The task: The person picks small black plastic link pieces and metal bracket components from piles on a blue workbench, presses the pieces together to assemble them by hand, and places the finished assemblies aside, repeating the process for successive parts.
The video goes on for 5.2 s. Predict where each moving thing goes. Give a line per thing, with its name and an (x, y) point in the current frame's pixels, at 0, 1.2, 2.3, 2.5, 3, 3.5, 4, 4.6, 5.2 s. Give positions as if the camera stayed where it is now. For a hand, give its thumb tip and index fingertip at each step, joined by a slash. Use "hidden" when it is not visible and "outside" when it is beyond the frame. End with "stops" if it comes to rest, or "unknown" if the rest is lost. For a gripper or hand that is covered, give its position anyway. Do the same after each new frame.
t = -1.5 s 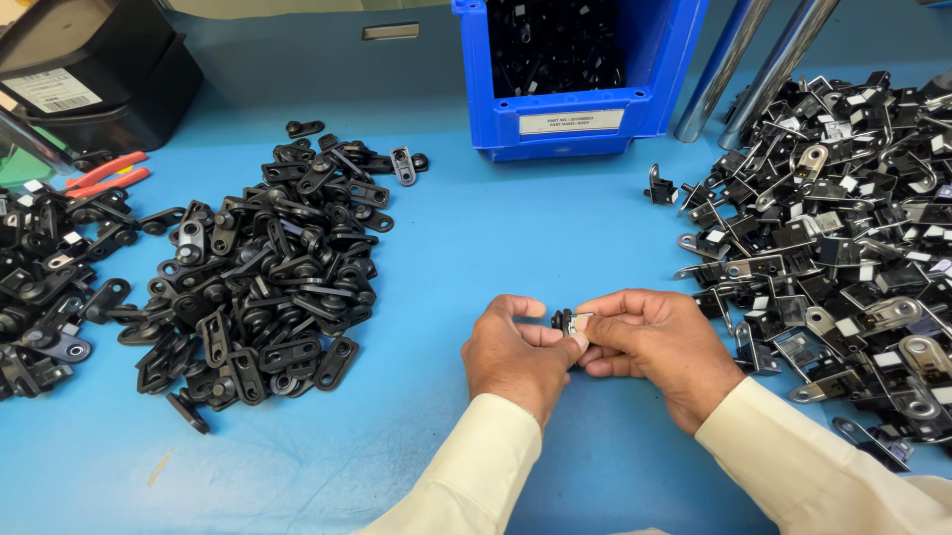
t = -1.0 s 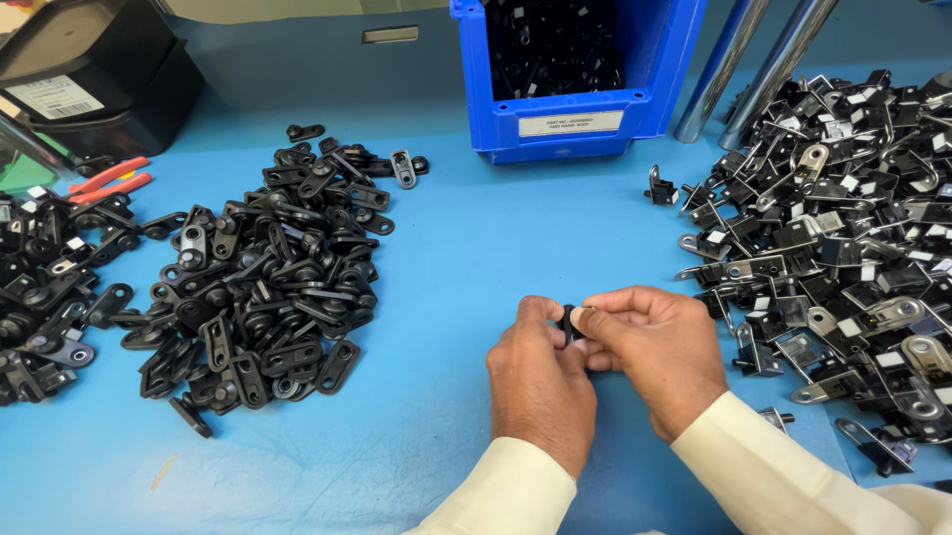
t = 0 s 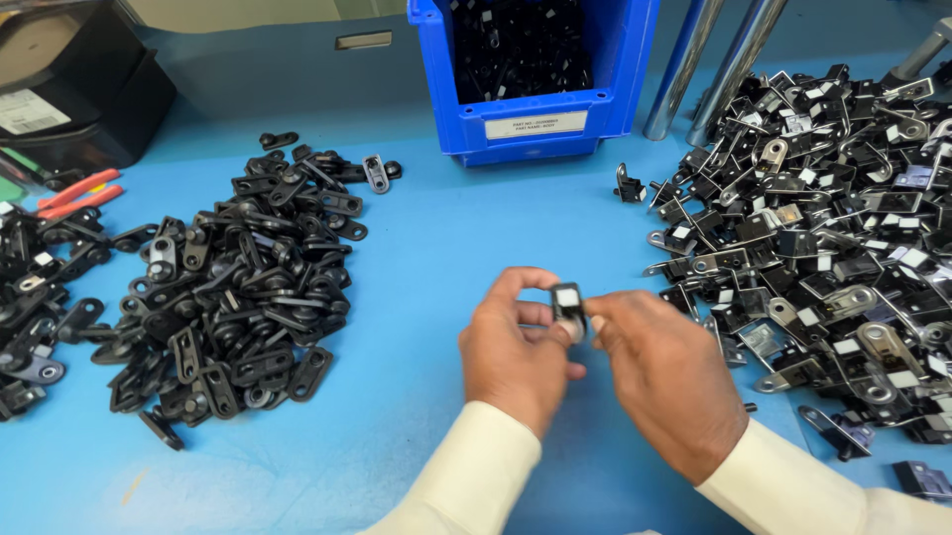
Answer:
black plastic link: (567, 309) (315, 263) (346, 288) (376, 275) (394, 277) (413, 291) (401, 296) hidden hidden
metal bracket switch: (570, 308) (317, 266) (350, 293) (382, 276) (397, 279) (419, 283) (403, 292) hidden hidden
left hand: (569, 327)/(560, 289) (300, 272)/(285, 253) (323, 281)/(340, 281) (355, 269)/(371, 269) (365, 264)/(386, 278) (337, 254)/(384, 287) (373, 288)/(386, 293) (293, 277)/(306, 280) (267, 227)/(270, 216)
right hand: (599, 329)/(594, 309) (347, 287)/(350, 291) (374, 288)/(375, 300) (396, 300)/(395, 298) (408, 280)/(409, 290) (439, 278)/(440, 281) (420, 294)/(426, 281) (395, 143)/(402, 132) (542, 294)/(556, 258)

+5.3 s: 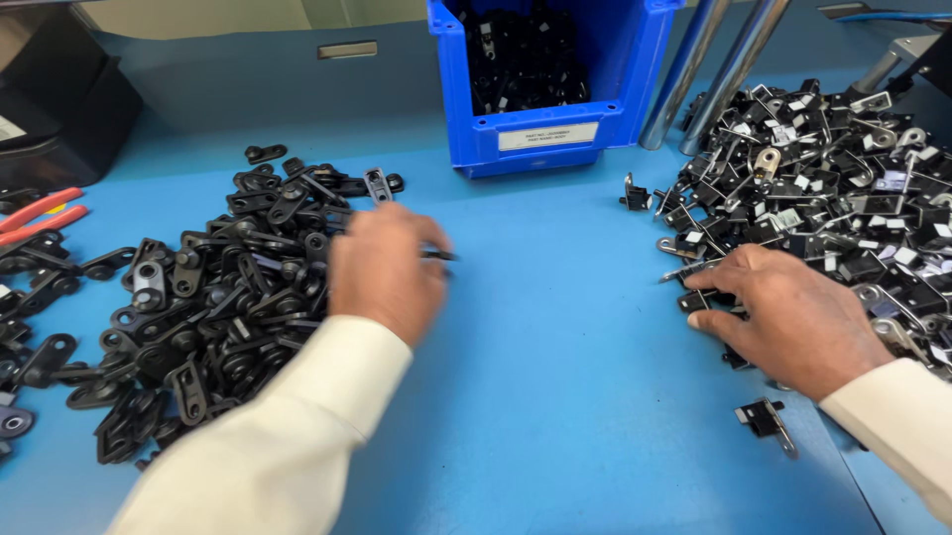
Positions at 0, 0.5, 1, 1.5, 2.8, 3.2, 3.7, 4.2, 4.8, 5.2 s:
black plastic link: hidden (532, 382) (550, 371) (595, 365) (615, 362) (610, 354) (604, 344) (605, 349) (623, 358) (609, 355)
metal bracket switch: (696, 302) (631, 320) (625, 323) (625, 313) (620, 351) (615, 343) (608, 334) (609, 342) (614, 347) (611, 338)
black plastic link: (436, 254) (434, 279) stops
left hand: (428, 267)/(441, 251) (500, 394)/(521, 343) (553, 362)/(531, 358) (587, 355)/(570, 341) (612, 372)/(592, 379) (604, 371)/(601, 359) (613, 362)/(588, 338) (619, 368)/(587, 341) (609, 392)/(609, 358) (620, 382)/(595, 345)
right hand: (686, 325)/(689, 281) (620, 351)/(616, 295) (628, 336)/(626, 310) (633, 337)/(622, 312) (628, 375)/(632, 336) (626, 375)/(617, 348) (629, 350)/(617, 336) (629, 351)/(621, 350) (636, 339)/(626, 341) (627, 348)/(623, 345)

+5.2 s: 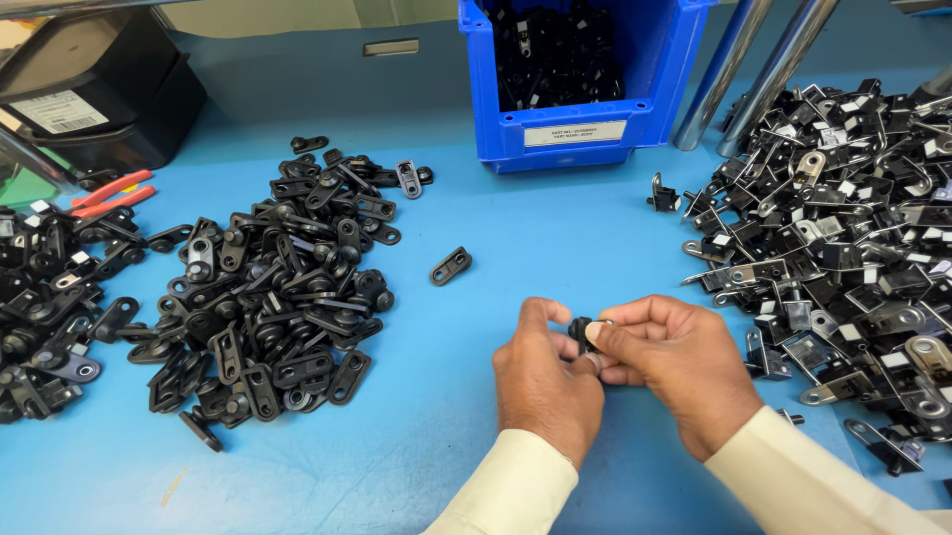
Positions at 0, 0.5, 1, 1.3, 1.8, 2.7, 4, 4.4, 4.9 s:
black plastic link: (580, 333) (601, 359) (580, 343) (579, 349) (573, 327) (582, 325) (608, 326) stops
metal bracket switch: (598, 325) (598, 347) (580, 340) (580, 341) (573, 326) (585, 328) (613, 321) stops
left hand: (588, 359)/(567, 324) (603, 366)/(587, 326) (582, 358)/(574, 324) (582, 359)/(572, 325) (581, 340)/(562, 313) (595, 329)/(552, 319) (592, 325)/(594, 330) (585, 311)/(594, 325) (598, 322)/(598, 329)
right hand: (599, 329)/(598, 327) (615, 340)/(614, 358) (613, 352)/(598, 338) (603, 351)/(601, 369) (609, 350)/(601, 339) (623, 326)/(614, 334) (618, 332)/(610, 353) (627, 314)/(612, 317) (624, 326)/(616, 314)

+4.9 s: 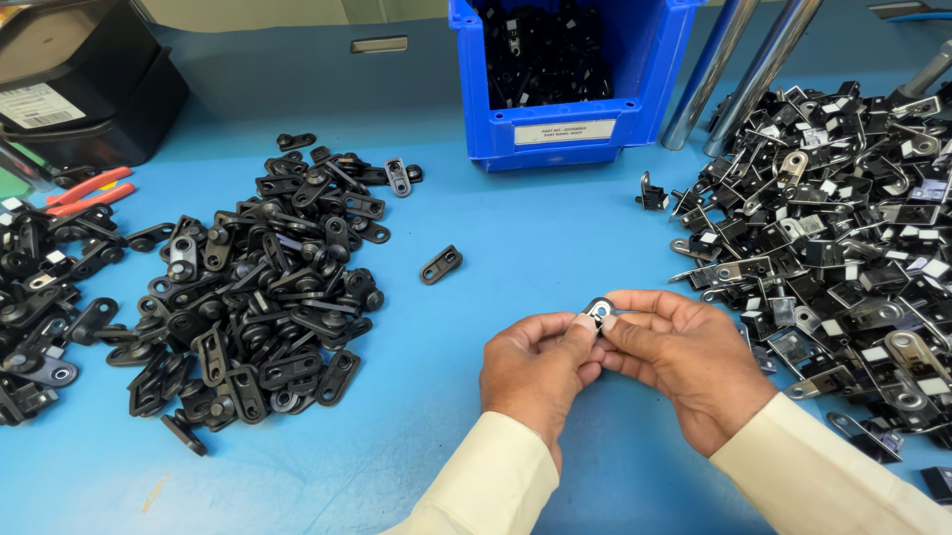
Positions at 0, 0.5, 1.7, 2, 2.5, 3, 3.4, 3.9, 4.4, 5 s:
black plastic link: (595, 315) (595, 345) hidden hidden hidden hidden hidden hidden hidden hidden
metal bracket switch: (598, 314) (599, 343) hidden hidden hidden hidden hidden hidden hidden hidden
black plastic link: (440, 265) (440, 265) (504, 327) (520, 341) (538, 353) (568, 361) (588, 364) (574, 347) (571, 341) (580, 344)
metal bracket switch: (652, 195) (652, 195) (592, 293) (593, 294) (598, 312) (594, 334) (601, 343) (589, 348) stops
left hand: (589, 316)/(588, 324) (582, 336)/(587, 347) (502, 311)/(492, 307) (513, 330)/(499, 320) (523, 336)/(517, 342) (549, 342)/(546, 353) (570, 353)/(580, 366) (561, 346)/(565, 345) (586, 351)/(564, 307) (572, 368)/(564, 349)
right hand: (614, 321)/(606, 309) (607, 326)/(596, 328) (611, 294)/(581, 276) (582, 300)/(587, 269) (583, 322)/(591, 286) (592, 355)/(603, 323) (600, 362)/(609, 334) (588, 363)/(582, 329) (600, 335)/(595, 334) (598, 335)/(594, 336)

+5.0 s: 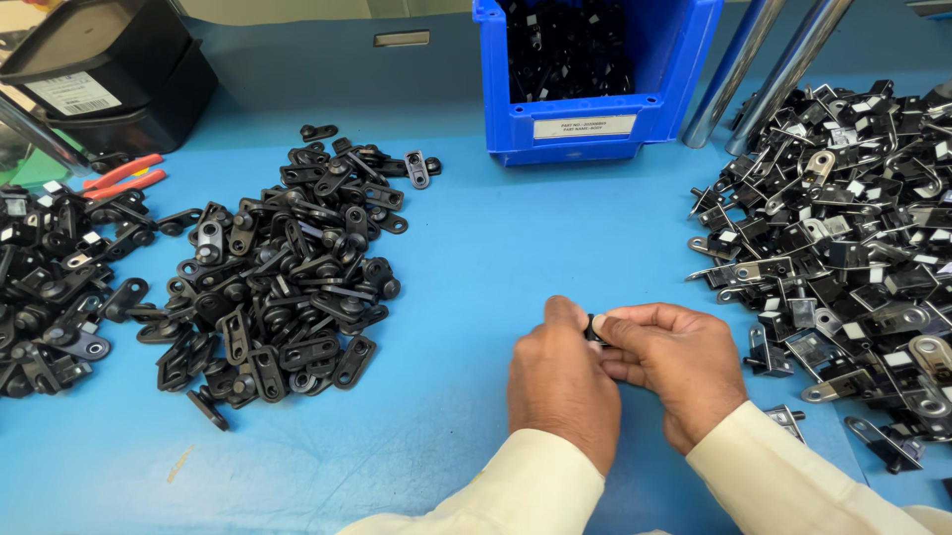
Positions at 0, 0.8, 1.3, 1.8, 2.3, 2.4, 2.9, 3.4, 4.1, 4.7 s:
black plastic link: (592, 330) (584, 329) (586, 323) (576, 318) (578, 307) (590, 307) (602, 311) (603, 313) (593, 327) (577, 20)
metal bracket switch: (601, 330) (586, 320) (587, 321) (576, 315) (578, 309) (593, 310) (609, 318) (603, 319) (598, 320) (579, 14)
left hand: (584, 354)/(576, 335) (584, 336)/(571, 306) (581, 341)/(586, 295) (581, 326)/(568, 298) (595, 304)/(560, 294) (604, 304)/(572, 303) (601, 309)/(582, 305) (582, 302)/(589, 318) (572, 307)/(581, 337) (462, 309)/(467, 308)
right hand: (610, 324)/(607, 325) (608, 316)/(604, 334) (612, 326)/(607, 323) (598, 333)/(590, 339) (618, 316)/(609, 321) (631, 310)/(623, 315) (627, 314)/(621, 320) (622, 310)/(613, 311) (619, 304)/(608, 314) (653, 117)/(654, 90)

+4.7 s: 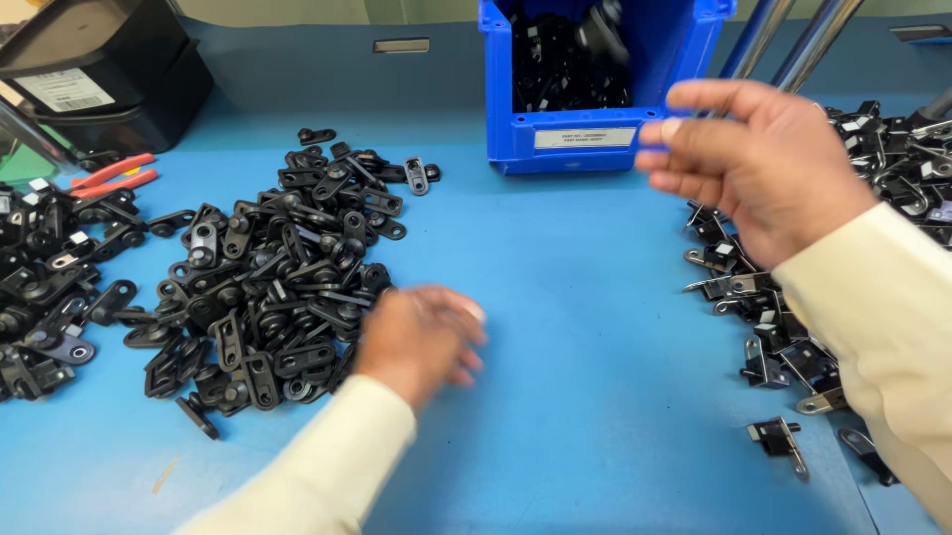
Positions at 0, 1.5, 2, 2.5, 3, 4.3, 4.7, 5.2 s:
metal bracket switch: (778, 440) (778, 440) (778, 440) (773, 435) (703, 405) (668, 347) (674, 356) (662, 329)
black plastic link: hidden hidden (560, 441) (560, 441) (560, 441) (648, 350) (648, 341) (648, 330)
black plastic link: hidden hidden (497, 361) (516, 369) stops
black plastic link: hidden hidden (490, 306) (498, 299) (506, 289) stops
black plastic link: hidden hidden (492, 247) (519, 234) (525, 232) (494, 247) stops
left hand: (474, 320)/(478, 318) (481, 320)/(493, 279) (479, 252)/(473, 221) (483, 290)/(487, 255) (522, 244)/(528, 228) (648, 350)/(627, 355) (653, 359)/(642, 349) (647, 342)/(639, 320)
right hand: (676, 131)/(677, 105) (605, 414)/(589, 402) (851, 377)/(830, 352) (726, 435)/(738, 405) (701, 425)/(701, 373) (670, 366)/(682, 333) (672, 370)/(667, 339) (672, 335)/(665, 324)

